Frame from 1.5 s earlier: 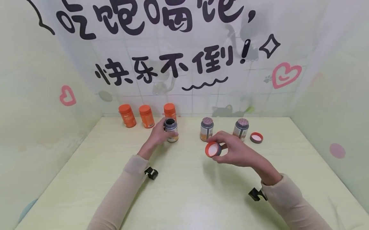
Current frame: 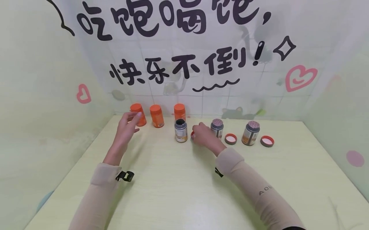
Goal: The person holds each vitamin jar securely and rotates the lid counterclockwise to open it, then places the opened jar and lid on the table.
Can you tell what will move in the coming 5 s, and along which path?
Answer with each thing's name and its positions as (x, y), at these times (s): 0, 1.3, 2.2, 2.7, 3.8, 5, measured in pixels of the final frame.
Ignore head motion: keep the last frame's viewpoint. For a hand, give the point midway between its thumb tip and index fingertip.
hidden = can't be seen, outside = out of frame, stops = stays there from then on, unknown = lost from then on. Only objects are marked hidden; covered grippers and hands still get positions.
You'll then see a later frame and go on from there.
orange vitamin jar: (140, 118) (140, 118) (140, 118) (140, 118) (138, 115) (194, 137)
orange jar lid: (136, 107) (136, 107) (136, 107) (136, 107) (138, 104) (200, 129)
left hand: (133, 112) (133, 113) (129, 111) (131, 110) (135, 108) (195, 138)
right hand: (189, 135) (198, 142) (217, 149) (221, 147) (219, 149) (220, 145)

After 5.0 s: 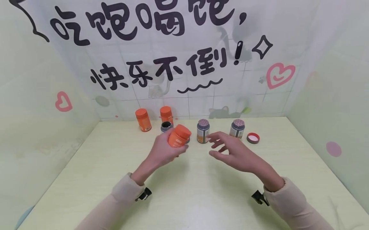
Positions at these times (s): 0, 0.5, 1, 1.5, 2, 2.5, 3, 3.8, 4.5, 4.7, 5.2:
orange vitamin jar: (178, 139) (199, 156) (203, 161) (204, 161) (203, 162) (203, 163) (203, 164) (203, 164) (201, 163) stops
orange jar lid: (183, 131) (206, 149) (211, 152) (210, 153) (210, 153) (210, 154) (210, 154) (211, 155) (209, 159) stops
left hand: (180, 140) (199, 157) (199, 161) (199, 158) (200, 161) (200, 163) (200, 163) (200, 164) (197, 162) stops
right hand: (204, 146) (203, 145) (204, 155) (204, 155) (205, 157) (206, 158) (207, 158) (206, 159) (201, 157) (200, 156) (200, 154)

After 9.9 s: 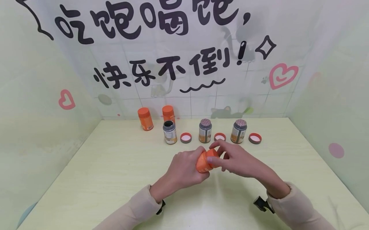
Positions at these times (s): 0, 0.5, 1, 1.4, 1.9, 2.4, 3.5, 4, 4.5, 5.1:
orange vitamin jar: (202, 164) (204, 163) (209, 156) (226, 148) (249, 145) (250, 149) stops
orange jar lid: (213, 157) (214, 157) (233, 152) (253, 143) (269, 141) (273, 143) (262, 155) stops
left hand: (202, 164) (202, 165) (209, 160) (222, 147) (244, 141) (244, 145) (231, 140) (185, 130) (141, 119) (135, 117)
right hand: (203, 156) (205, 158) (224, 153) (242, 144) (257, 142) (261, 144) (253, 155) (252, 158) (254, 154) (259, 145)

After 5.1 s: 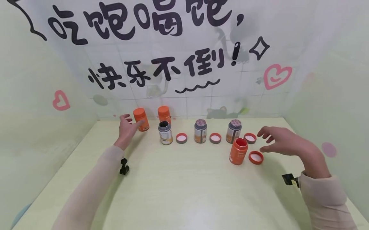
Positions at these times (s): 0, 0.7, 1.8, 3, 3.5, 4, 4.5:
orange vitamin jar: (142, 121) (142, 121) (142, 126) (200, 161) (203, 166) stops
orange jar lid: (139, 112) (139, 113) (143, 115) (207, 154) (210, 156) stops
left hand: (131, 117) (137, 117) (141, 121) (201, 163) (201, 166) stops
right hand: (253, 145) (234, 155) (220, 161) (201, 154) (202, 160) stops

